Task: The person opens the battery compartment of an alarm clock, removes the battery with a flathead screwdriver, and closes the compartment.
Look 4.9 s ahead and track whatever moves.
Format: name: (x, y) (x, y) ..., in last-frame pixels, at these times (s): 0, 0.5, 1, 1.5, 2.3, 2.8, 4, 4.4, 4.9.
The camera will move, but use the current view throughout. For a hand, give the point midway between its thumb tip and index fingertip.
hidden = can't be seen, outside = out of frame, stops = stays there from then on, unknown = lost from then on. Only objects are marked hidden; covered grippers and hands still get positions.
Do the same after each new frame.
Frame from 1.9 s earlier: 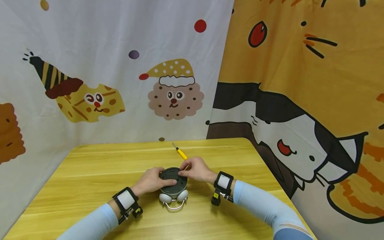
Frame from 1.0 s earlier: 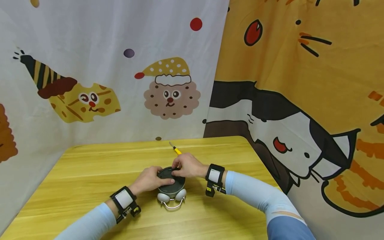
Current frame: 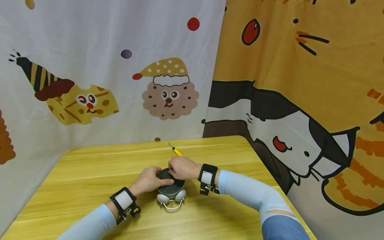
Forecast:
right hand: (171, 173) (171, 174) (171, 174) (171, 174) (171, 173) (170, 173) (170, 172) (173, 169) (178, 168)

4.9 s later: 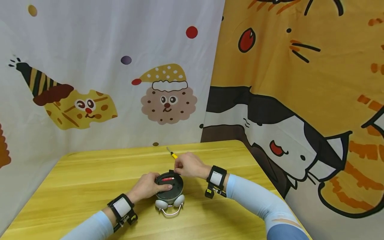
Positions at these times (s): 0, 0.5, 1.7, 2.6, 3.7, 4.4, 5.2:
black battery cover: (171, 173) (176, 172) (186, 172) (195, 171) (203, 171) (207, 173) (209, 173)
right hand: (176, 172) (178, 171) (189, 172) (197, 171) (206, 170) (210, 173) (213, 174)

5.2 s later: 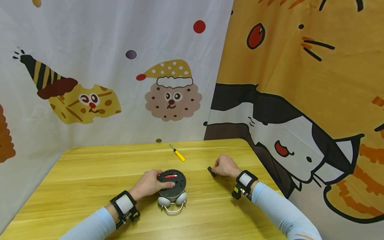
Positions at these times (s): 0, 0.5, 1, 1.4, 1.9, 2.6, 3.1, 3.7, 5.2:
right hand: (216, 172) (216, 172) (216, 172) (215, 170) (213, 167) (206, 164) (196, 162) (188, 161) (181, 159)

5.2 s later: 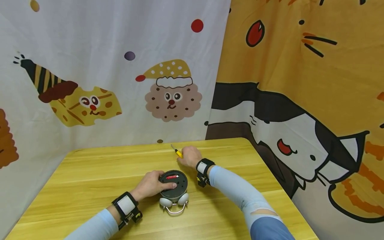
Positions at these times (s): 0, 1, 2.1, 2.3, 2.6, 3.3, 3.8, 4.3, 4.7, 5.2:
yellow flathead screwdriver: (178, 153) (178, 153) (181, 148) (181, 147) (181, 144) (187, 140) (191, 138) (195, 139) (195, 141) (196, 144)
right hand: (182, 159) (185, 159) (187, 153) (187, 149) (187, 146) (193, 137) (198, 132) stops

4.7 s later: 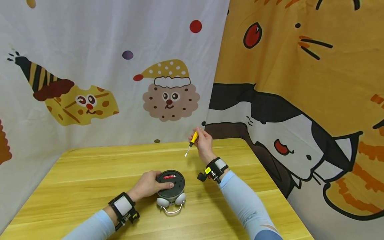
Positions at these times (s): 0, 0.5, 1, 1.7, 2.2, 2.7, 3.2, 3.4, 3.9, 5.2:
yellow flathead screwdriver: (193, 141) (194, 144) (193, 147) (192, 152) (190, 158) (185, 165) (184, 165) stops
right hand: (197, 129) (195, 129) (193, 131) (192, 140) (193, 145) (189, 150) (186, 155) stops

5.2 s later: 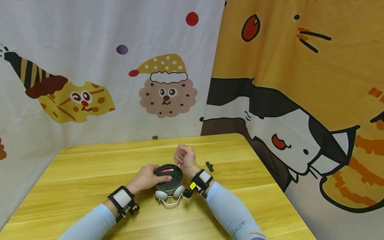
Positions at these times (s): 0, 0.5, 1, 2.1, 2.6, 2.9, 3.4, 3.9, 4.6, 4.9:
yellow flathead screwdriver: (180, 162) (182, 162) (182, 161) (185, 157) (192, 154) (195, 153) (199, 151) (203, 150) (208, 148) (211, 149)
right hand: (184, 151) (193, 149) (193, 147) (194, 143) (199, 140) (200, 139) (202, 138) (205, 137) (207, 136) (209, 137)

